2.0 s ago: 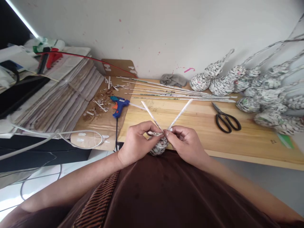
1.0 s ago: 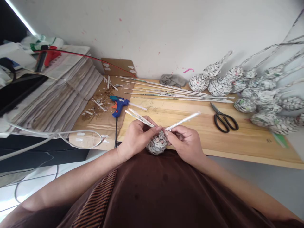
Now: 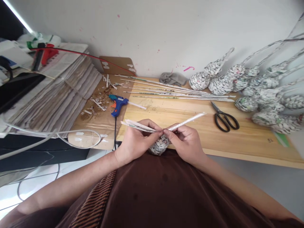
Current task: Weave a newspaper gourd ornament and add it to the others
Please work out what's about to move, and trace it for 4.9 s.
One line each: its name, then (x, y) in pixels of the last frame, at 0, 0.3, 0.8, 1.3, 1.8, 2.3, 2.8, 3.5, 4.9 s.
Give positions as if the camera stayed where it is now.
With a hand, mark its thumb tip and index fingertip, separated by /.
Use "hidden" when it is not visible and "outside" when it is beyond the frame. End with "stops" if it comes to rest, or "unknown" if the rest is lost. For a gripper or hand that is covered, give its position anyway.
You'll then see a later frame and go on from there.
woven newspaper gourd with loose strips: (160, 144) (158, 144) (157, 142) (157, 139) (161, 140) (159, 139) stops
left hand: (162, 132)/(161, 132) (162, 132)/(161, 129) (161, 129)/(160, 126) (164, 127)/(159, 123) (165, 133)/(161, 121) (162, 128)/(158, 129) (162, 125)/(161, 121) (164, 127)/(160, 127) (162, 125)/(159, 126)
right hand: (163, 132)/(165, 135) (162, 132)/(161, 133) (165, 129)/(165, 130) (164, 131)/(162, 132) (164, 127)/(164, 128) (163, 127)/(165, 128) (164, 127)/(162, 127) (166, 126)/(166, 127) (163, 124)/(164, 125)

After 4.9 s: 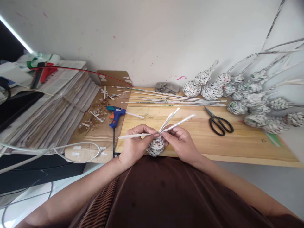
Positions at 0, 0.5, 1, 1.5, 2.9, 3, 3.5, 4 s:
woven newspaper gourd with loose strips: (156, 146) (160, 152) (161, 155) (160, 154) (158, 153) stops
left hand: (160, 134)/(157, 135) (161, 139)/(161, 140) (165, 146)/(161, 130) (165, 141)/(162, 138) (161, 139)/(159, 134) (162, 138)/(159, 136) (162, 140)/(157, 133) (163, 138)/(159, 136)
right hand: (160, 134)/(161, 134) (164, 136)/(164, 137) (162, 139)/(165, 141) (167, 138)/(165, 138) (163, 138)/(166, 141) stops

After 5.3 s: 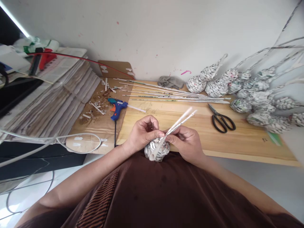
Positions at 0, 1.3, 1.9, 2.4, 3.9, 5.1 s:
woven newspaper gourd with loose strips: (157, 149) (161, 147) (159, 148) (159, 151) (157, 150) (152, 142)
left hand: (167, 135)/(156, 129) (166, 133)/(161, 131) (166, 133)/(158, 132) (167, 139)/(159, 136) (165, 135)/(158, 128) (161, 128)/(159, 123)
right hand: (163, 138)/(167, 137) (166, 132)/(165, 132) (166, 128)/(165, 131) (165, 136)/(166, 134) (166, 137)/(164, 135) (161, 131)/(160, 127)

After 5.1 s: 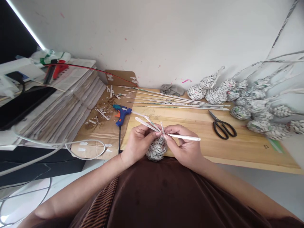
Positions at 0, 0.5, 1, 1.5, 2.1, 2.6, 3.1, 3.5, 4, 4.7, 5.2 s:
woven newspaper gourd with loose strips: (157, 148) (156, 148) (156, 147) (159, 142) (158, 143) (154, 147) (157, 145) (153, 136) (151, 135) (153, 136) (154, 137)
black scissors: (221, 125) (221, 125) (221, 125) (221, 125) (221, 125) (221, 125) (221, 125) (221, 125) (207, 131) (183, 140) (176, 137)
left hand: (165, 134)/(164, 130) (166, 136)/(163, 130) (166, 132)/(159, 130) (162, 133)/(162, 127) (161, 128)/(156, 130) (166, 132)/(160, 129) (164, 130)/(163, 131) (158, 121)/(157, 123) (158, 120)/(156, 121) (160, 120)/(152, 111) (160, 123)/(154, 110)
right hand: (165, 138)/(164, 133) (166, 133)/(167, 130) (166, 134)/(167, 130) (166, 130)/(166, 129) (162, 131)/(162, 132) (161, 129)/(165, 132) (164, 129)/(165, 131) (191, 121)/(188, 123) unknown

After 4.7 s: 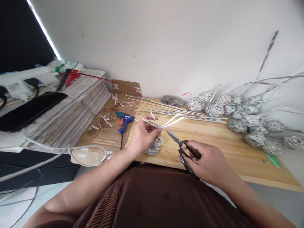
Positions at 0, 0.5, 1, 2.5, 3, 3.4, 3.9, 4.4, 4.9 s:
woven newspaper gourd with loose strips: (155, 144) (156, 145) (156, 145) (161, 149) (162, 146) (165, 151) (167, 151) (165, 149) (167, 147)
black scissors: (184, 150) (177, 147) (178, 146) (216, 139) stops
left hand: (163, 130)/(155, 120) (162, 132)/(156, 119) (164, 131)/(157, 120) (167, 137)/(163, 134) (170, 133)/(165, 133) (174, 137)/(169, 128) (177, 138)/(169, 134) (172, 134)/(168, 132) (172, 133)/(170, 129)
right hand: (178, 157)/(186, 156) (175, 150)/(181, 152) (176, 147)/(182, 152) (167, 135)/(167, 135) (168, 130)/(169, 131) (168, 134)/(169, 132) (171, 134)/(171, 136) stops

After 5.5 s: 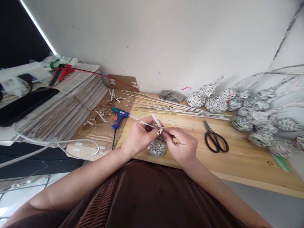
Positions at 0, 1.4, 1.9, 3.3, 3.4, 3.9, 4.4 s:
woven newspaper gourd with loose strips: (158, 146) (157, 152) (156, 157) (156, 154) (156, 154) (156, 153) (158, 150)
left hand: (162, 131)/(162, 129) (164, 132)/(161, 132) (163, 134)/(164, 135) (163, 131)/(160, 133) (164, 131)/(160, 132) (167, 135)/(163, 136) (165, 134)/(159, 134)
right hand: (163, 132)/(160, 131) (164, 132)/(168, 136) (162, 132)/(167, 136) (162, 133)/(165, 136) stops

